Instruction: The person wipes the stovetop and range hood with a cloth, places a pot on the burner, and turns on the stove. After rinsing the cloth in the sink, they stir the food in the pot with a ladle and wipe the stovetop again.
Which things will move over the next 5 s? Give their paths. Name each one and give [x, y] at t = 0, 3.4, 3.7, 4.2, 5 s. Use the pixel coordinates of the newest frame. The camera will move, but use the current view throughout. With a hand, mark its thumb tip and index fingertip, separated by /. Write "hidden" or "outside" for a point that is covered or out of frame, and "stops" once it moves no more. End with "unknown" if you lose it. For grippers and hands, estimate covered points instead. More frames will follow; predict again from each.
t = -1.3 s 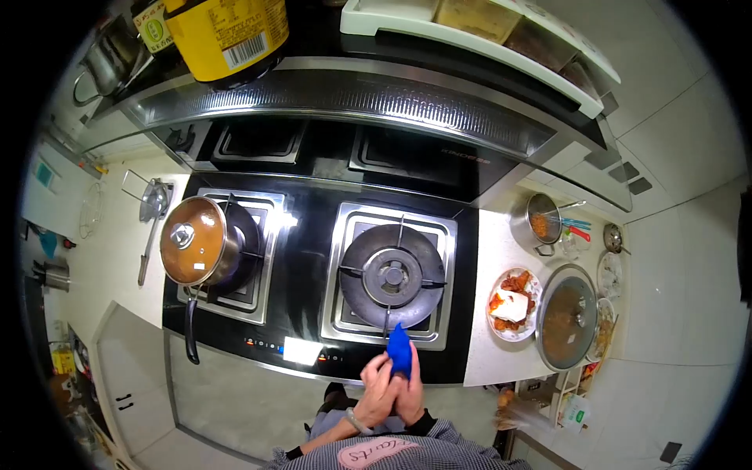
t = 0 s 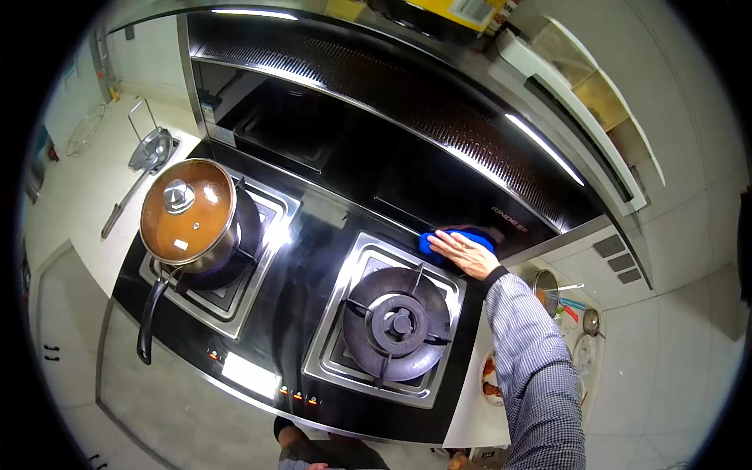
blue cleaning cloth: [452, 243] hidden [306, 153] [452, 240] [385, 144]

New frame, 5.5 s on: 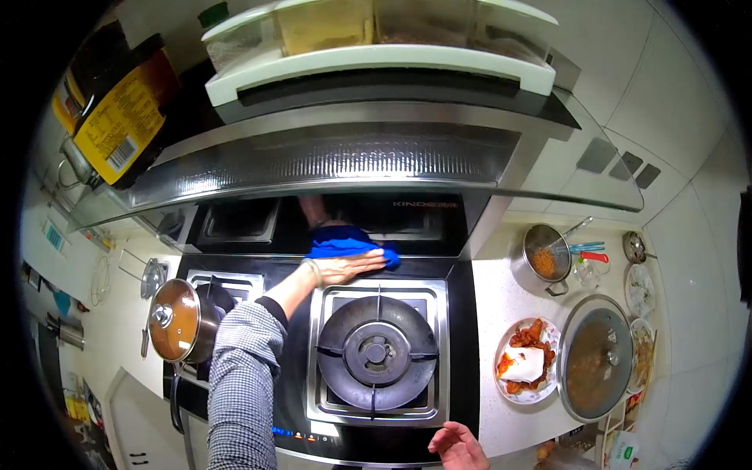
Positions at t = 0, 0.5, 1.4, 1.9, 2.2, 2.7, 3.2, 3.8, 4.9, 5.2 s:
blue cleaning cloth: [349, 250] [399, 238] [516, 147] [568, 141] [476, 225] [406, 265] [286, 349] [387, 430] [358, 366] [433, 183]
left hand: [358, 265]/[383, 256] [413, 249]/[444, 241] [520, 164]/[563, 135] [546, 155]/[574, 115] [481, 233]/[510, 223] [386, 275]/[416, 274] [305, 369]/[304, 345] [371, 462]/[372, 438] [310, 408]/[291, 373] [275, 443]/[275, 430]
right hand: [473, 441]/[447, 424] [480, 443]/[455, 429] [502, 441]/[478, 430] [512, 432]/[489, 420] [520, 430]/[498, 419] [526, 444]/[505, 433] [497, 457]/[473, 447] [384, 442]/[387, 419] [388, 360]/[363, 342] [453, 161]/[433, 144]

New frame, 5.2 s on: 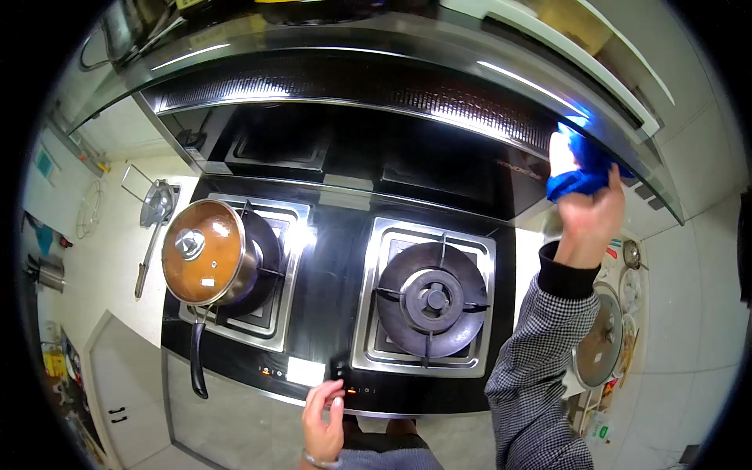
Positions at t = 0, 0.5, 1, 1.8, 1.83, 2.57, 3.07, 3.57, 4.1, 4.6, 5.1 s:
blue cleaning cloth: [582, 164] [527, 137] [371, 63] [360, 301] [358, 305] [231, 65] [300, 69] [603, 157] [424, 103] outside outside
left hand: [339, 400]/[340, 385] [321, 411]/[320, 397] [305, 426]/[306, 416] [337, 321]/[337, 296] [338, 322]/[338, 297] [272, 391]/[272, 381] [270, 405]/[274, 399] [287, 416]/[290, 409] [281, 446]/[284, 440] outside outside
right hand: [605, 157]/[587, 137] [525, 104]/[515, 109] [386, 82]/[406, 72] [383, 295]/[367, 282] [389, 292]/[361, 284] [233, 77]/[236, 69] [302, 93]/[318, 51] [616, 153]/[610, 133] [449, 105]/[435, 84] outside outside

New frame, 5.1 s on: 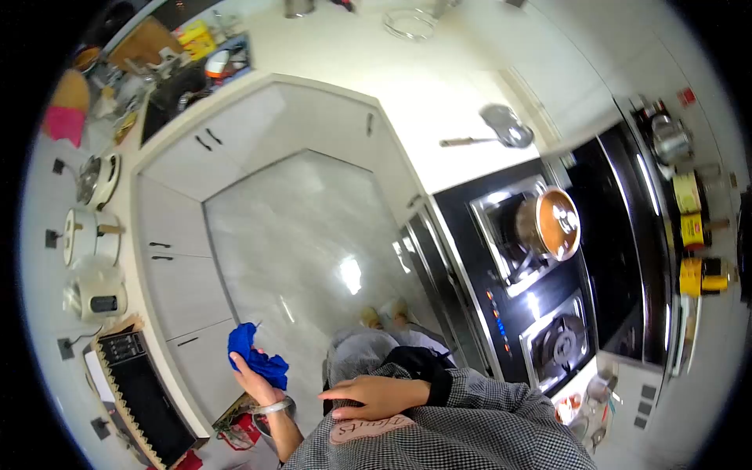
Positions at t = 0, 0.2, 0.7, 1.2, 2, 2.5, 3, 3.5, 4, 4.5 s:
blue cleaning cloth: [256, 356] [249, 313] [188, 195] [162, 159] [141, 132] [161, 43] [259, 37] [205, 60] [184, 82] [164, 103]
black wok with wooden handle: [179, 96] [179, 96] [179, 96] [169, 94] [166, 84] [193, 61] [298, 7] [411, 10] [412, 16] [412, 16]
left hand: [233, 350]/[247, 337] [223, 312]/[242, 304] [167, 196]/[184, 191] [149, 161]/[160, 160] [130, 135]/[140, 134] [158, 46]/[162, 43] [255, 28]/[270, 29] [196, 56]/[212, 54] [181, 79]/[192, 78] [170, 78]/[179, 55]
right hand: [339, 416]/[322, 400] [317, 370]/[304, 351] [262, 127]/[259, 130] [188, 86]/[191, 90] [171, 83]/[173, 84] [209, 67]/[218, 67] [284, 50]/[295, 43] [388, 41]/[397, 40] [319, 29]/[334, 27] [168, 98]/[169, 92]

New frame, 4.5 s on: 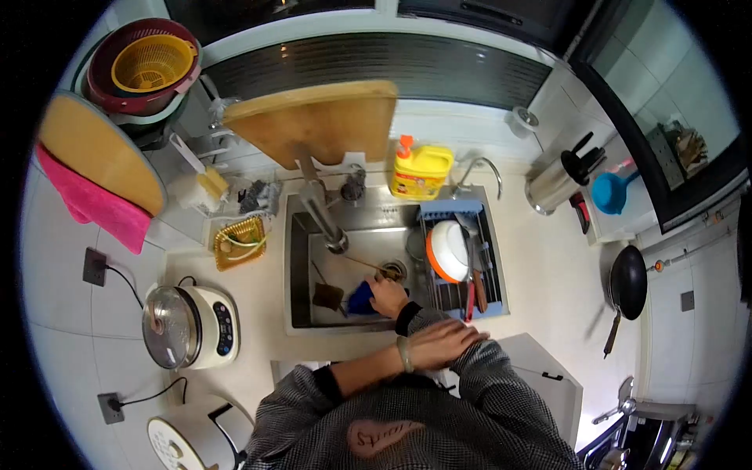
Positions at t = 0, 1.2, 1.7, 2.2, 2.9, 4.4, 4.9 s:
blue cleaning cloth: [362, 298] [340, 264] [365, 248] [365, 279] [351, 278] [368, 285] [368, 274]
left hand: [456, 359]/[493, 336] [328, 254]/[329, 230] [355, 274]/[353, 268] [365, 279]/[367, 273] [345, 247]/[350, 247] [365, 292]/[359, 272] [362, 283]/[360, 274]
right hand: [373, 296]/[372, 279] [348, 259]/[350, 259] [367, 238]/[368, 237] [364, 259]/[351, 264] [360, 261]/[351, 260] [364, 278]/[366, 264] [384, 269]/[376, 271]

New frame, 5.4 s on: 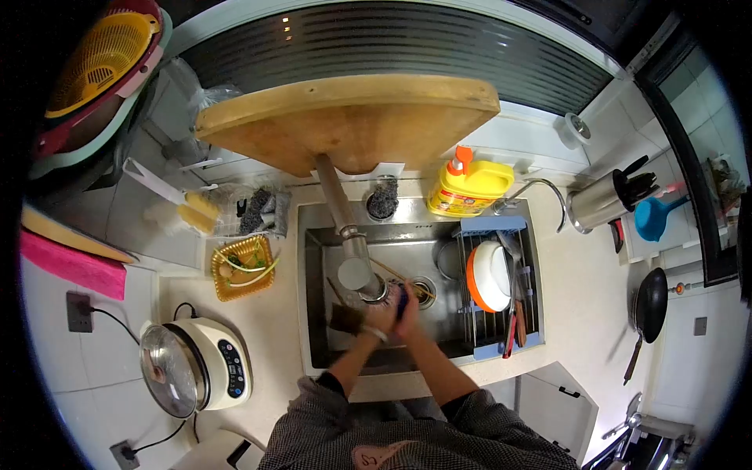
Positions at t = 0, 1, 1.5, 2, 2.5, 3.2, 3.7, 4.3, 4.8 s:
blue cleaning cloth: [401, 303] [383, 308] [391, 306] [408, 303] [378, 311] [405, 304] [410, 292] [395, 300] [450, 308]
left hand: [401, 296]/[397, 289] [387, 291]/[378, 279] [383, 326]/[366, 298] [386, 316]/[385, 299] [378, 324]/[371, 311] [403, 324]/[400, 310] [424, 300]/[429, 284] [411, 289]/[410, 295] [448, 265]/[475, 292]
right hand: [394, 293]/[381, 287] [387, 287]/[380, 287] [415, 287]/[405, 292] [440, 289]/[434, 294] [370, 214]/[353, 228] [410, 296]/[396, 298] [399, 324]/[403, 323] [397, 324]/[401, 313] [457, 344]/[447, 339]

